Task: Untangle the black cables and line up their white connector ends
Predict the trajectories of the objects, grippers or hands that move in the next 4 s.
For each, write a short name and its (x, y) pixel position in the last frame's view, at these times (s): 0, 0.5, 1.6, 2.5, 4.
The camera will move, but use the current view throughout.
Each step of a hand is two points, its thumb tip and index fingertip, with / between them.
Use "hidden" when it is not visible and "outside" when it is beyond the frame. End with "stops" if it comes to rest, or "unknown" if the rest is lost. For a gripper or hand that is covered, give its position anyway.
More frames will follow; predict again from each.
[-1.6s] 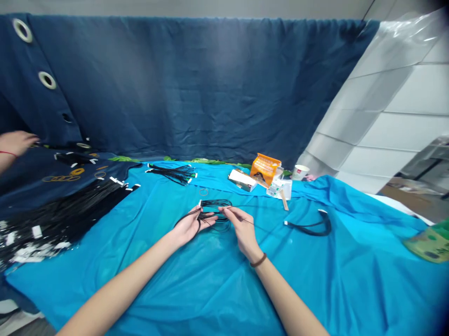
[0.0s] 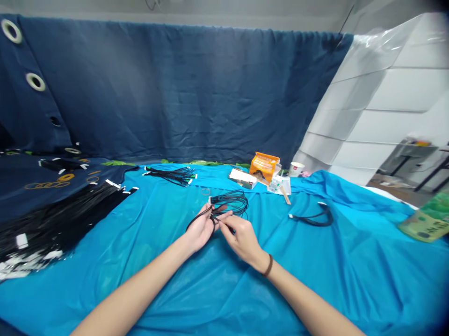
black cable bundle with white connector: (222, 205) (224, 206) (208, 193) (218, 196) (214, 197)
left hand: (213, 205)/(214, 208) (214, 205)/(220, 206) (200, 197)/(200, 198) (207, 198)/(210, 200) (206, 199)/(208, 203)
right hand: (221, 224)/(217, 229) (223, 222)/(220, 226) (266, 192)/(264, 189) (223, 223)/(220, 220) (254, 199)/(252, 191)

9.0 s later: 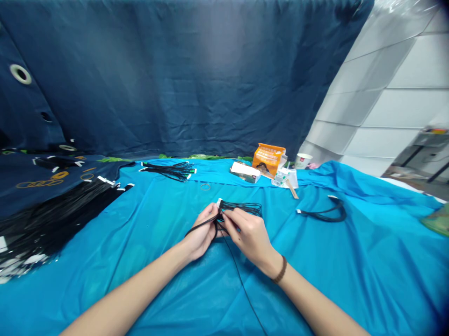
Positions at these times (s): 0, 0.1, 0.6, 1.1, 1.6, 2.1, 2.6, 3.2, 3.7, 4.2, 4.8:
black cable bundle with white connector: (229, 207) (229, 207) (229, 208) (228, 208) (229, 208) (229, 209) (229, 210) (229, 210) (227, 208) (221, 207) (218, 207)
right hand: (226, 218)/(222, 219) (226, 218)/(222, 219) (226, 219)/(221, 220) (225, 219)/(222, 223) (225, 219)/(221, 222) (225, 220)/(221, 223) (225, 220)/(221, 224) (224, 220)/(221, 225) (226, 217)/(223, 220) (229, 217)/(225, 214) (233, 214)/(230, 211)

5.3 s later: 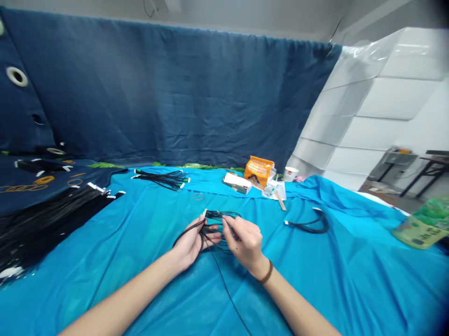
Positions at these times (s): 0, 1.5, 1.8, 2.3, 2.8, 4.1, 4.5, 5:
black cable bundle with white connector: (214, 221) (214, 221) (210, 215) (201, 213) (206, 211) (205, 211) (212, 215) (207, 216)
left hand: (206, 217)/(208, 222) (207, 219)/(208, 223) (198, 215)/(199, 216) (192, 216)/(191, 215) (196, 214)/(198, 214) (193, 210)/(193, 212) (201, 212)/(203, 216) (197, 209)/(199, 213)
right hand: (225, 224)/(221, 220) (223, 228)/(218, 225) (228, 224)/(224, 221) (222, 227)/(218, 224) (232, 218)/(228, 215) (247, 209)/(241, 199) (253, 208)/(251, 197) (252, 209)/(248, 199)

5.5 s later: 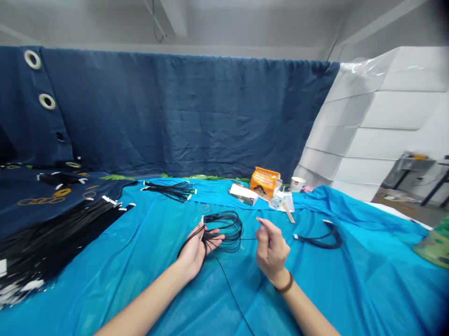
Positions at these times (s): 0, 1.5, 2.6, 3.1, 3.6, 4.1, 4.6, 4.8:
black cable bundle with white connector: (217, 227) (209, 217) (226, 233) stops
left hand: (206, 226)/(206, 229) (198, 218)/(200, 222) (215, 232)/(220, 232) (217, 234)/(221, 234) (216, 233)/(221, 235) (218, 234)/(222, 235) stops
right hand: (262, 230)/(257, 220) (266, 229)/(263, 219) (229, 243)/(227, 244) (230, 245)/(227, 246) (229, 244)/(227, 246) stops

